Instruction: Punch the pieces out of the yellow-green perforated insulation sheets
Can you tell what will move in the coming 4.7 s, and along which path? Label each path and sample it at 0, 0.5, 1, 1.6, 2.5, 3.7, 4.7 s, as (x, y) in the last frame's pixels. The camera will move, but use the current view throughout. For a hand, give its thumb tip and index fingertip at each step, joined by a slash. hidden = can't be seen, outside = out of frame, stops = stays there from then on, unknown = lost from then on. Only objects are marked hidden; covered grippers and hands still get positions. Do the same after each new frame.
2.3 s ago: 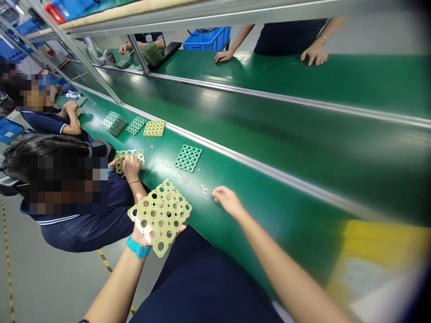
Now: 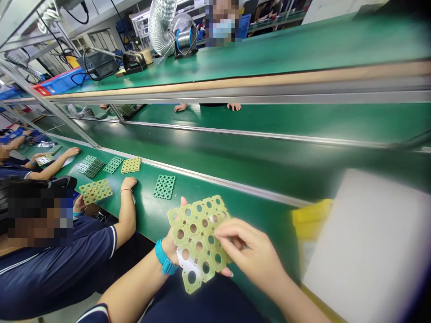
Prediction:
yellow-green perforated sheet: hidden (199, 242) (199, 242) (198, 243) (152, 256) (150, 248) (183, 238)
right hand: (221, 235)/(217, 241) (221, 236)/(218, 241) (220, 237)/(216, 243) (220, 238)/(215, 243) (193, 215)/(193, 215) (207, 222)/(208, 222) (234, 233)/(231, 229)

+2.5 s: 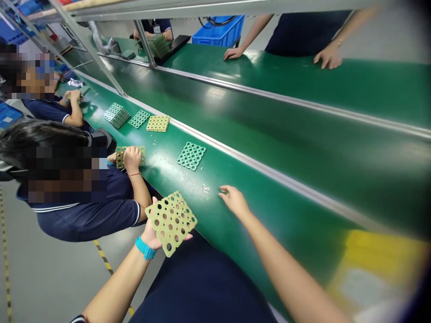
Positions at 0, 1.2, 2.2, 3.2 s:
yellow-green perforated sheet: (172, 222) (172, 217) (214, 224) (243, 245)
left hand: (156, 199)/(184, 204) (156, 193)/(185, 197) (200, 187)/(241, 207) (231, 190)/(296, 229)
right hand: (217, 193)/(216, 192) (228, 202)/(229, 202) (293, 246)/(282, 236) (286, 270)/(279, 274)

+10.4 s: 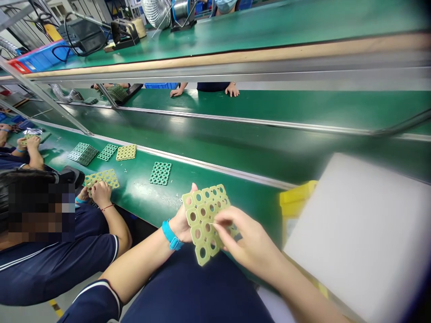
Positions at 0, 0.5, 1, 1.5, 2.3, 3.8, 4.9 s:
yellow-green perforated sheet: (208, 222) (209, 220) (209, 220) (209, 220) (210, 219) (163, 201) (202, 216)
left hand: (192, 185)/(229, 203) (193, 185)/(230, 202) (195, 184)/(230, 201) (193, 186)/(228, 201) (196, 187)/(226, 202) (146, 182)/(171, 183) (190, 181)/(223, 195)
right hand: (219, 224)/(216, 226) (220, 223)/(216, 227) (221, 222)/(219, 227) (220, 223)/(218, 228) (219, 222)/(220, 228) (212, 208)/(213, 209) (228, 224)/(223, 225)

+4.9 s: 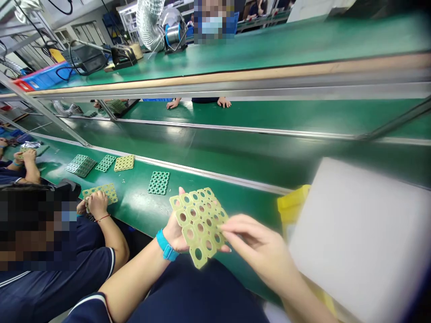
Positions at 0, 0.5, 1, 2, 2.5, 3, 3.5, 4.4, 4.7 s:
yellow-green perforated sheet: (200, 224) (204, 224) (204, 222) (203, 218) (171, 205) (156, 215) (175, 209) (201, 225) (205, 230)
left hand: (187, 190)/(220, 203) (193, 187)/(226, 201) (188, 186)/(225, 200) (188, 186)/(217, 195) (154, 186)/(179, 186) (141, 198)/(161, 193) (159, 186)/(184, 190) (186, 188)/(220, 202) (187, 190)/(221, 209)
right hand: (226, 232)/(221, 233) (225, 238)/(219, 232) (224, 237)/(222, 238) (222, 233)/(222, 239) (214, 202)/(213, 199) (204, 218)/(206, 217) (248, 206)/(254, 204) (212, 217)/(212, 219) (210, 214)/(210, 213)

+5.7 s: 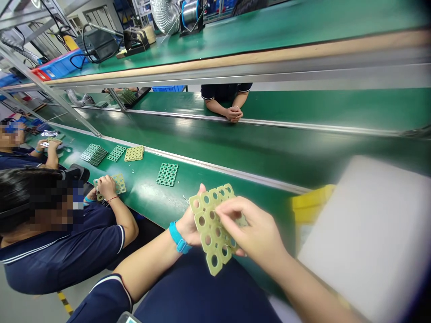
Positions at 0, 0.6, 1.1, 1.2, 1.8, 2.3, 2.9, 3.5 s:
yellow-green perforated sheet: (216, 226) (203, 219) (151, 210) (154, 212) (167, 213) (198, 221) (206, 233) (207, 233)
left hand: (201, 186)/(227, 214) (189, 186)/(216, 199) (135, 193)/(158, 189) (136, 196)/(159, 191) (151, 191)/(178, 192) (182, 189)/(215, 198) (192, 193)/(228, 207) (191, 193)/(230, 208)
right hand: (223, 212)/(221, 217) (206, 204)/(206, 208) (210, 216)/(211, 215) (210, 218)/(210, 216) (221, 206)/(217, 204) (232, 210)/(231, 211) (204, 201)/(202, 207) (204, 201)/(202, 207)

